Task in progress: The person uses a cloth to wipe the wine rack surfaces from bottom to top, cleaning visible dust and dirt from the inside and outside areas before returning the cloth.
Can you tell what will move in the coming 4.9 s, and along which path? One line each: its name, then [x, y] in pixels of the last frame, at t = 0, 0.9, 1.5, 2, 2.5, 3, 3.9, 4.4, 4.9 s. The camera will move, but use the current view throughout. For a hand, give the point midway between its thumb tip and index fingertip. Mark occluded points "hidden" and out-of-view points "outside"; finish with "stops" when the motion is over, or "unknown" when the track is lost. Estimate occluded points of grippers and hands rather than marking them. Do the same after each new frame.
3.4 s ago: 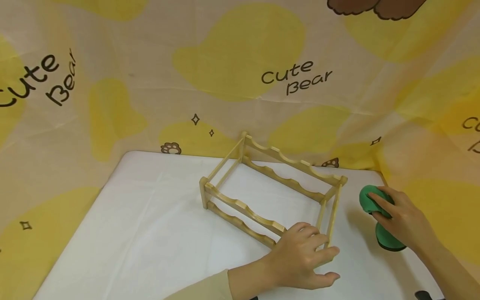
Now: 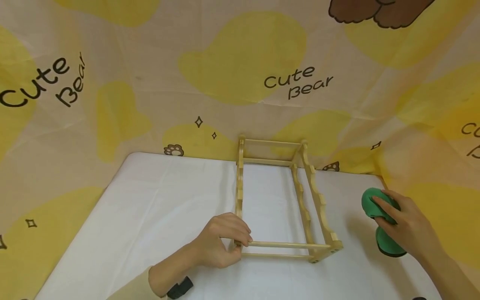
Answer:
green cloth with black trim: [383, 219] [375, 230] [361, 253] [340, 265] [318, 276] [314, 274] [276, 271] [261, 270] [271, 271]
right hand: [374, 212] [367, 227] [352, 254] [326, 276] [303, 287] [297, 293] [259, 274] [244, 271] [253, 274]

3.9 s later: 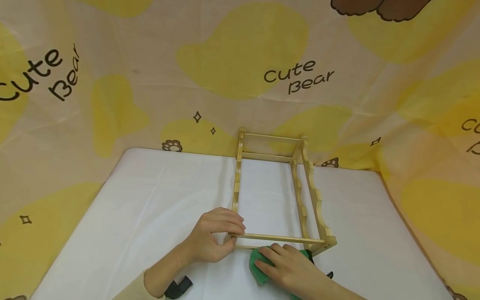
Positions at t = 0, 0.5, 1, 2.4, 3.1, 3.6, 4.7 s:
green cloth with black trim: [275, 267] [260, 266] [270, 267] [327, 272] [343, 263] [336, 259] [269, 251]
right hand: [258, 270] [242, 267] [252, 270] [305, 289] [323, 286] [315, 283] [252, 262]

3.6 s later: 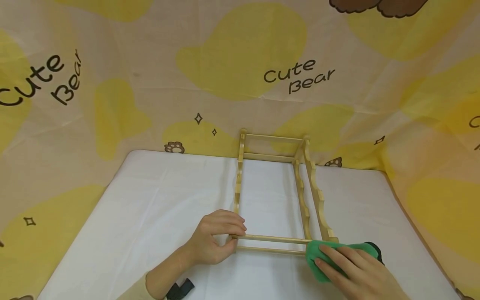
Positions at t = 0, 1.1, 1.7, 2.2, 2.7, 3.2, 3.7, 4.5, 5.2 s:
wooden wine rack: [277, 196] [277, 196] [277, 196] [277, 197] [277, 196] [277, 197] [277, 196] [276, 199] [284, 214]
green cloth with black trim: [337, 261] [269, 253] [300, 255] [330, 256] [353, 256] [379, 243] [381, 230] [381, 228] [387, 226]
left hand: [236, 238] [237, 238] [236, 238] [236, 238] [236, 238] [236, 237] [240, 235] [234, 240] [232, 251]
right hand: [317, 286] [252, 264] [280, 276] [308, 276] [337, 261] [365, 233] [369, 217] [368, 214] [375, 212]

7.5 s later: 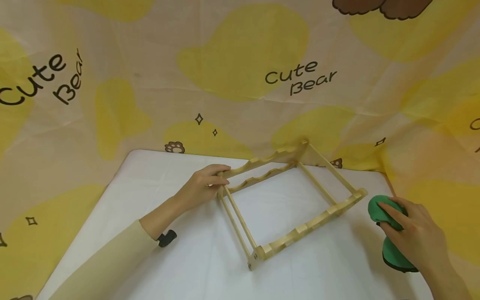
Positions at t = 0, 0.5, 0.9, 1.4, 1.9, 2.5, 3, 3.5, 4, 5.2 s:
wooden wine rack: [283, 199] [287, 194] [287, 194] [287, 194] [287, 195] [282, 189] stops
green cloth with black trim: [391, 230] [391, 230] [391, 231] [390, 233] [390, 234] [376, 250] [352, 255] [339, 258] [331, 256] [300, 248]
left hand: [222, 184] [225, 170] [235, 190] [259, 235] [255, 237] [242, 223] [229, 212] [226, 208] stops
right hand: [380, 215] [380, 216] [380, 216] [379, 218] [378, 220] [361, 239] [335, 247] [322, 253] [311, 250] [281, 245]

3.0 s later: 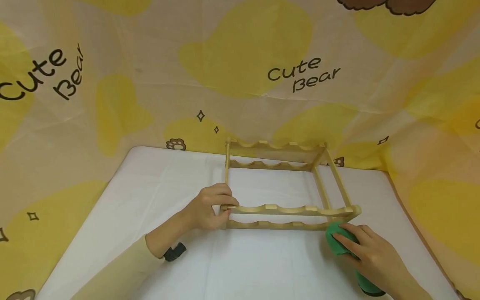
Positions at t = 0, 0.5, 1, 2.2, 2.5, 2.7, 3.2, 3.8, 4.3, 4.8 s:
green cloth with black trim: [353, 254] [340, 257] [332, 255] [301, 246] [288, 244] [283, 243] [263, 240] [258, 238] [277, 242] [309, 247]
right hand: [336, 246] [322, 251] [312, 248] [282, 243] [268, 242] [262, 241] [242, 238] [236, 237] [256, 241] [286, 243]

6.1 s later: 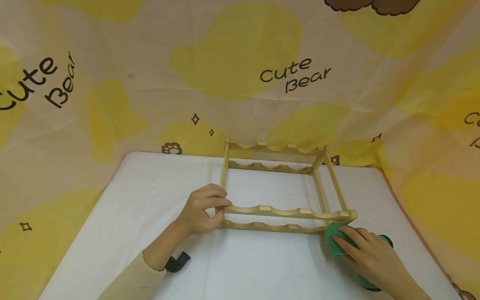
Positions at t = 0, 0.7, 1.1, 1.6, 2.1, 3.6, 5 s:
green cloth with black trim: [354, 251] [358, 243] [344, 238] [326, 233] [311, 230] [287, 229] [349, 234]
right hand: [336, 247] [342, 242] [329, 238] [309, 234] [292, 232] [269, 230] [331, 229]

